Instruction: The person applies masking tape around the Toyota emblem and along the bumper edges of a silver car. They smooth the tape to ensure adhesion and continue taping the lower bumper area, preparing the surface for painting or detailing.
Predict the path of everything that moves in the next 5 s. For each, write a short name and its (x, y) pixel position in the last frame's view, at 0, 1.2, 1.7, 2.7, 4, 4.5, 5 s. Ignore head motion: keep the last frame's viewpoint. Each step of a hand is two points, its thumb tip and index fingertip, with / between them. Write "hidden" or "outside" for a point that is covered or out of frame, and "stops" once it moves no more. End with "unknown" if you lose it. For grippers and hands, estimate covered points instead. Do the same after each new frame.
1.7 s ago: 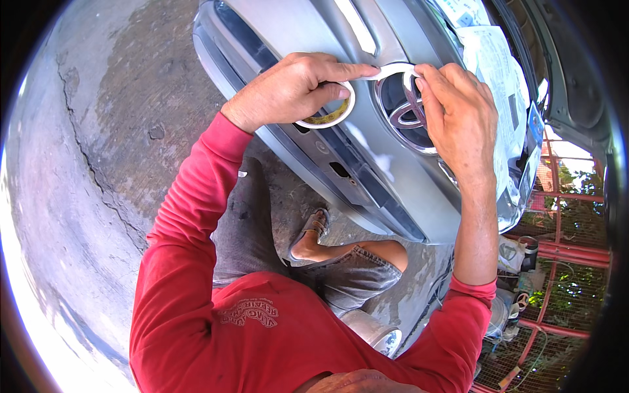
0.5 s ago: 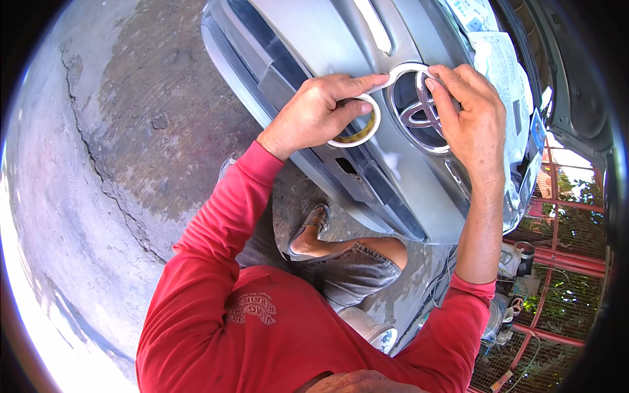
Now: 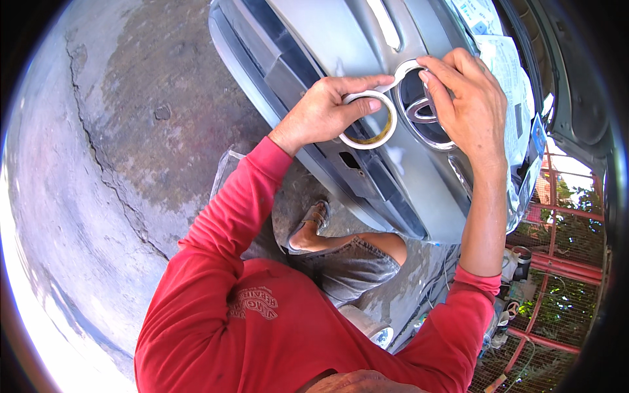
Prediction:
roll of white masking tape: (367, 120) (368, 148) (379, 154) (397, 165) (412, 180) (410, 186) (416, 191)
left hand: (379, 105)/(390, 83) (377, 129)/(390, 103) (387, 130)/(395, 105) (403, 144)/(403, 112) (411, 166)/(408, 125) (407, 172)/(411, 135) (415, 177)/(418, 133)
right hand: (427, 76)/(425, 63) (427, 67)/(423, 58) (422, 68)/(423, 57) (410, 174)/(414, 163) (422, 183)/(430, 166) (419, 189)/(428, 171) (425, 195)/(435, 177)

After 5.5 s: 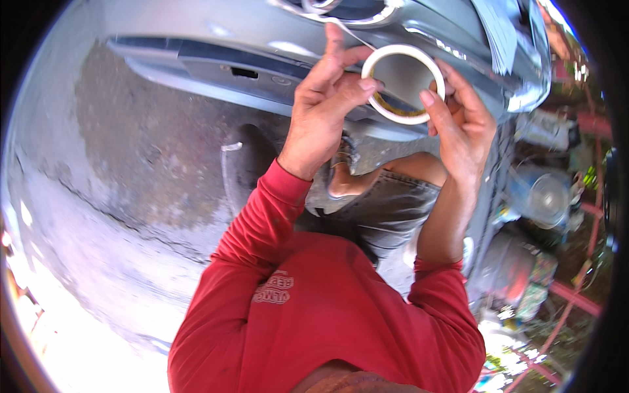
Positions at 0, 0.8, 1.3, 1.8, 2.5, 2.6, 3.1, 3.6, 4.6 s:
left hand: (366, 81)/(340, 27) (287, 62)/(293, 25) (452, 35)/(469, 14) (450, 42)/(467, 29) (450, 30)/(464, 26) (453, 27)/(469, 22) (463, 10)/(477, 2) (463, 9)/(477, 1) outside
right hand: (421, 92)/(433, 61) (442, 43)/(440, 24) (456, 52)/(450, 34) (459, 69)/(451, 62) (294, 48)/(298, 17) (287, 48)/(299, 21) (278, 49)/(304, 14) (299, 50)/(326, 17) (323, 40)/(358, 10)

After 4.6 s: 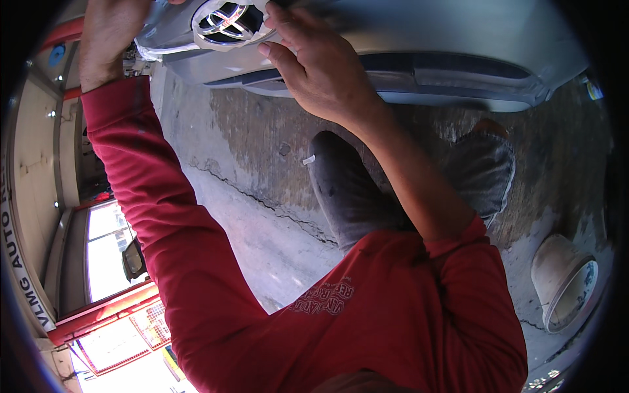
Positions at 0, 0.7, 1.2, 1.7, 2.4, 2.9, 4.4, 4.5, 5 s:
roll of white masking tape: hidden outside (176, 8) (176, 16) (173, 34) (205, 177) hidden hidden (274, 80)
left hand: outside outside outside (143, 15)/(140, 3) (146, 55)/(149, 38) (189, 160)/(187, 161) (243, 56)/(214, 24) (241, 58)/(212, 27) (246, 63)/(213, 29)
right hand: (259, 51)/(272, 5) (262, 53)/(267, 5) (263, 52)/(264, 5) (265, 46)/(258, 2) (269, 31)/outside (280, 36)/outside (271, 45)/(214, 20) (275, 40)/(219, 18) (313, 56)/(266, 8)

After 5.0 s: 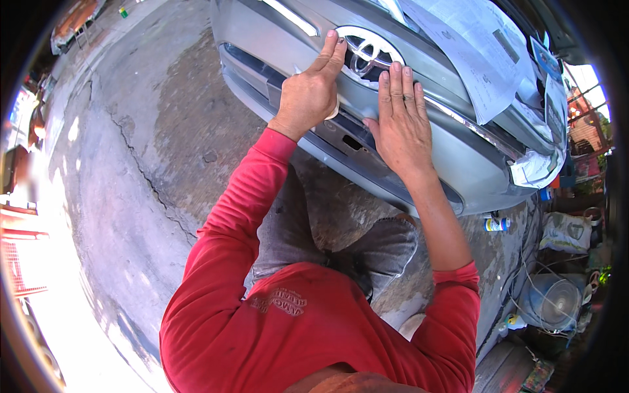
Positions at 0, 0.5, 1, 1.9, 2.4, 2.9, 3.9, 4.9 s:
roll of white masking tape: (328, 108) (312, 118) (329, 135) (311, 78) (305, 23) (311, 24) (319, 28) (319, 27)
left hand: (319, 79)/(341, 41) (310, 82)/(325, 41) (320, 104)/(333, 69) (290, 40)/(304, 50) (318, 37)/(332, 19) (320, 31)/(336, 16) (315, 20)/(343, 29) (313, 22)/(339, 27)
right hand: (365, 118)/(384, 74) (356, 131)/(379, 80) (336, 139)/(356, 92) (344, 114)/(339, 116) (398, 74)/(399, 80) (401, 75)/(401, 86) (370, 53)/(417, 47) (398, 72)/(402, 80)

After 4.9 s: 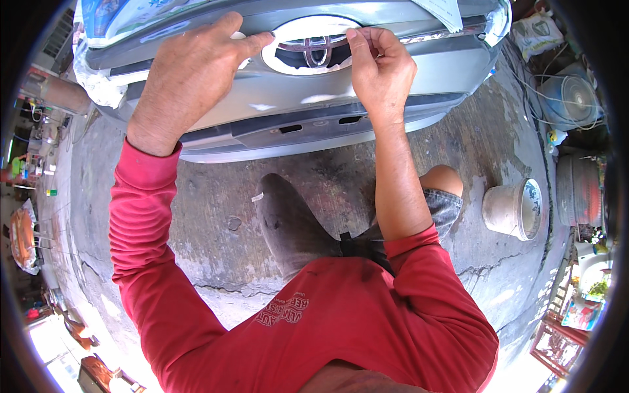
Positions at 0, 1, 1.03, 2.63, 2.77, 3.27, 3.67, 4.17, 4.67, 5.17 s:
roll of white masking tape: (239, 51) hidden hidden (287, 90) (258, 96) (229, 65) (240, 106) (254, 149) (266, 182) (304, 151)
left hand: (229, 52)/(258, 35) (236, 55)/(269, 36) (236, 55)/(269, 36) (298, 105)/(314, 73) (264, 88)/(279, 65) (229, 79)/(254, 59) (236, 69)/(257, 49) (243, 68)/(259, 49) (263, 187)/(272, 179) (302, 164)/(313, 141)
right hand: (349, 33)/(356, 37) (288, 37)/outside (287, 36)/outside (350, 59)/(359, 58) (356, 47)/(366, 40) (359, 36)/(367, 34) (376, 26)/(388, 27) (280, 40)/outside (290, 41)/outside (370, 91)/(391, 77)

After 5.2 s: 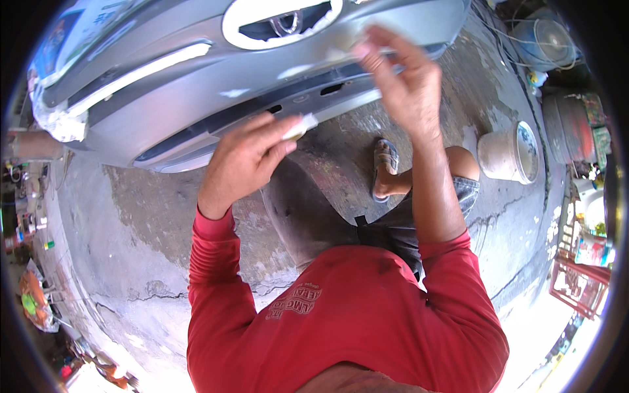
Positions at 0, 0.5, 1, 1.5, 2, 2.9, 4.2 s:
roll of white masking tape: (291, 131) (302, 116) hidden hidden hidden hidden (263, 159)
left hand: (291, 145)/(299, 118) (313, 105)/(315, 79) (304, 14)/(294, 15) (308, 6)/(292, 8) (314, 0)/(297, 2) (197, 46)/(177, 51) (259, 147)/(244, 144)
right hand: (352, 51)/(371, 34) (342, 94)/(347, 91) outside (333, 3)/outside outside unknown

